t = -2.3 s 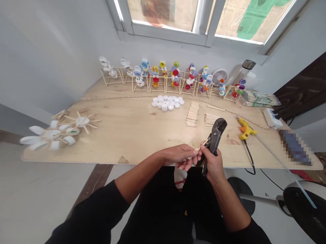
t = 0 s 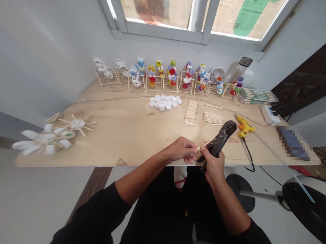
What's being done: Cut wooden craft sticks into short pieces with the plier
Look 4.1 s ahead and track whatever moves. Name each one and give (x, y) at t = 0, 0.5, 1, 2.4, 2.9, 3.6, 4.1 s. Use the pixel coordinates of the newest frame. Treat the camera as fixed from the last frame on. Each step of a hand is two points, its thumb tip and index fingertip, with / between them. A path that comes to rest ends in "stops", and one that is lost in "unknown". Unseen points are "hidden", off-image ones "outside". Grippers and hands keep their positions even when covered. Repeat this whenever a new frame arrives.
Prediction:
black pliers: (219, 143) (217, 144) (205, 159) (199, 157) (198, 158) stops
thin wooden stick: (201, 147) (194, 139) (189, 135) (199, 143) (200, 143) (204, 144) (202, 145)
short wooden stick piece: hidden hidden hidden hidden (184, 143) (197, 140) hidden
left hand: (204, 152)/(198, 157) (195, 144)/(191, 149) (189, 140)/(186, 146) (191, 146)/(186, 152) (195, 149)/(189, 152) (199, 149)/(191, 154) (198, 149)/(191, 153)
right hand: (202, 146)/(205, 145) (204, 149)/(206, 145) (196, 171)/(195, 164) (192, 168)/(191, 165) (194, 168)/(193, 163) (195, 168)/(196, 169) (194, 168)/(196, 171)

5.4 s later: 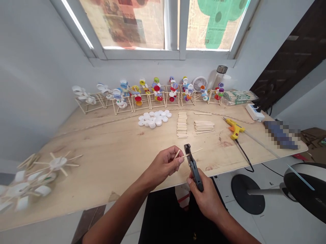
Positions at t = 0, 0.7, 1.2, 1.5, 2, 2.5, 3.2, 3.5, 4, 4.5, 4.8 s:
black pliers: (194, 167) (191, 163) (189, 159) (189, 159) (189, 161) (187, 154) (189, 158) (189, 160) stops
thin wooden stick: (190, 155) (188, 150) (185, 145) (184, 142) (184, 142) (182, 140) (184, 144) (186, 146) stops
left hand: (187, 159)/(181, 161) (181, 153)/(180, 156) (179, 149)/(179, 153) (178, 146)/(178, 150) (177, 145)/(178, 148) (176, 145)/(176, 148) (175, 148)/(176, 149) (175, 154)/(178, 156) (178, 155)/(178, 159) (179, 153)/(182, 160) (179, 153)/(182, 160)
right hand: (189, 180)/(191, 184) (187, 174)/(188, 179) (185, 167)/(187, 170) (185, 166)/(186, 169) (184, 165)/(185, 169) (184, 164)/(184, 165) (186, 171)/(184, 168) (187, 173)/(186, 168) (187, 175)/(186, 170) stops

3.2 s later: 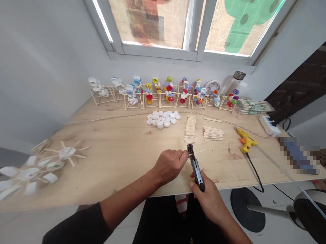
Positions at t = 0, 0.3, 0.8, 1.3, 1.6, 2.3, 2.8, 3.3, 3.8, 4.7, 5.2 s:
thin wooden stick: (194, 153) (196, 155) (195, 158) (196, 160) (197, 159) (195, 158) (195, 153) (195, 152) stops
left hand: (183, 156)/(184, 157) (183, 162)/(185, 165) (187, 164)/(186, 168) (189, 164)/(190, 172) (189, 164)/(191, 171) (189, 161)/(187, 172) (188, 160)/(187, 164) (189, 155)/(191, 164) (186, 155)/(185, 159) (188, 155)/(187, 164) (188, 153)/(188, 161)

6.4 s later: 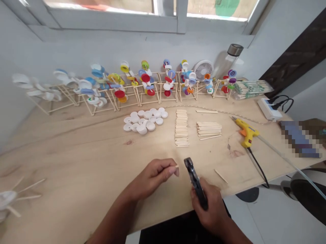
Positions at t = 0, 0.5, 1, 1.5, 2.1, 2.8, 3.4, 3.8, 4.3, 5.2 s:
black pliers: (196, 183) (243, 169) (222, 163) (221, 169) (209, 171) (214, 168) (217, 170) (227, 176) (230, 175) (234, 179)
thin wooden stick: (176, 167) (187, 169) (192, 204) (191, 209) (197, 210) (193, 201) (190, 194) (186, 152) (187, 152) hidden
short wooden stick piece: hidden hidden (194, 190) (191, 194) (196, 195) (191, 187) (188, 180) hidden hidden hidden
short wooden stick offcut: (221, 176) (221, 176) (217, 179) (213, 182) (198, 187) (195, 186) (193, 181) (192, 168) (190, 155) hidden
left hand: (177, 168)/(177, 178) (194, 171)/(194, 173) (199, 187)/(196, 183) (199, 191)/(195, 188) (203, 192)/(200, 188) (196, 184)/(194, 181) (193, 176)/(191, 177) (185, 160)/(186, 159) (186, 159)/(187, 157) (180, 148)/(180, 147)
right hand: (194, 195)/(194, 196) (235, 186)/(232, 179) (231, 181)/(230, 173) (223, 188)/(219, 180) (206, 193)/(204, 186) (208, 190)/(206, 179) (210, 192)/(208, 180) (218, 194)/(215, 182) (221, 194)/(219, 182) (225, 197)/(222, 186)

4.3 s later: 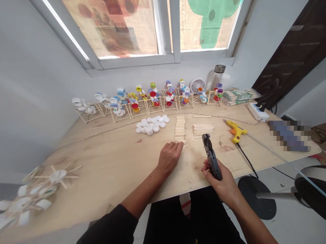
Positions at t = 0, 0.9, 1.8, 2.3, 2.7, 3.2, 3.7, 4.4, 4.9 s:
black pliers: (212, 157) (215, 160) (225, 160) (226, 157) (222, 159) (222, 160) (213, 158) (215, 157) (216, 159)
short wooden stick piece: hidden hidden hidden (193, 160) (193, 175) (181, 166) (192, 168) (196, 170) (196, 172)
thin wooden stick: (203, 136) (203, 136) (208, 136) (207, 156) (205, 173) (204, 174) (196, 172) stops
left hand: (180, 150)/(182, 150) (177, 144)/(178, 144) (197, 141)/(199, 139) (202, 162)/(199, 166) (202, 177)/(199, 177) (188, 169)/(188, 168) (197, 173)/(198, 181) (200, 175)/(201, 183) (201, 177)/(202, 185)
right hand: (204, 171)/(204, 164) (207, 173)/(206, 167) (214, 171)/(214, 166) (214, 162)/(215, 157) (206, 165)/(209, 158) (206, 166)/(209, 161) (199, 165)/(202, 158) stops

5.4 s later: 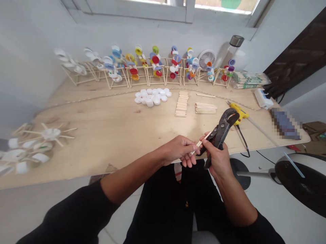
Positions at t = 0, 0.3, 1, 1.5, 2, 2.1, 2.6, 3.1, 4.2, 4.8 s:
black pliers: (220, 135) (220, 136) (205, 154) (198, 153) (197, 152) stops
thin wooden stick: (201, 143) (200, 140) (193, 130) (196, 137) (196, 138) (196, 138) (195, 137) (196, 138) (194, 137) (194, 135)
left hand: (202, 149)/(201, 156) (196, 148)/(197, 156) (182, 140)/(182, 149) (185, 144)/(180, 152) (184, 143)/(179, 152) (184, 143)/(180, 152) (186, 143)/(180, 151) (186, 143)/(180, 151) (185, 142)/(178, 151) (185, 139)/(176, 148)
right hand: (203, 139)/(206, 134) (205, 142)/(207, 136) (196, 169)/(195, 163) (190, 168)/(189, 160) (190, 166)/(188, 158) (190, 166)/(187, 158) (189, 165)/(187, 158) (189, 165)/(187, 158) (188, 164)/(188, 162) (189, 161)/(190, 164)

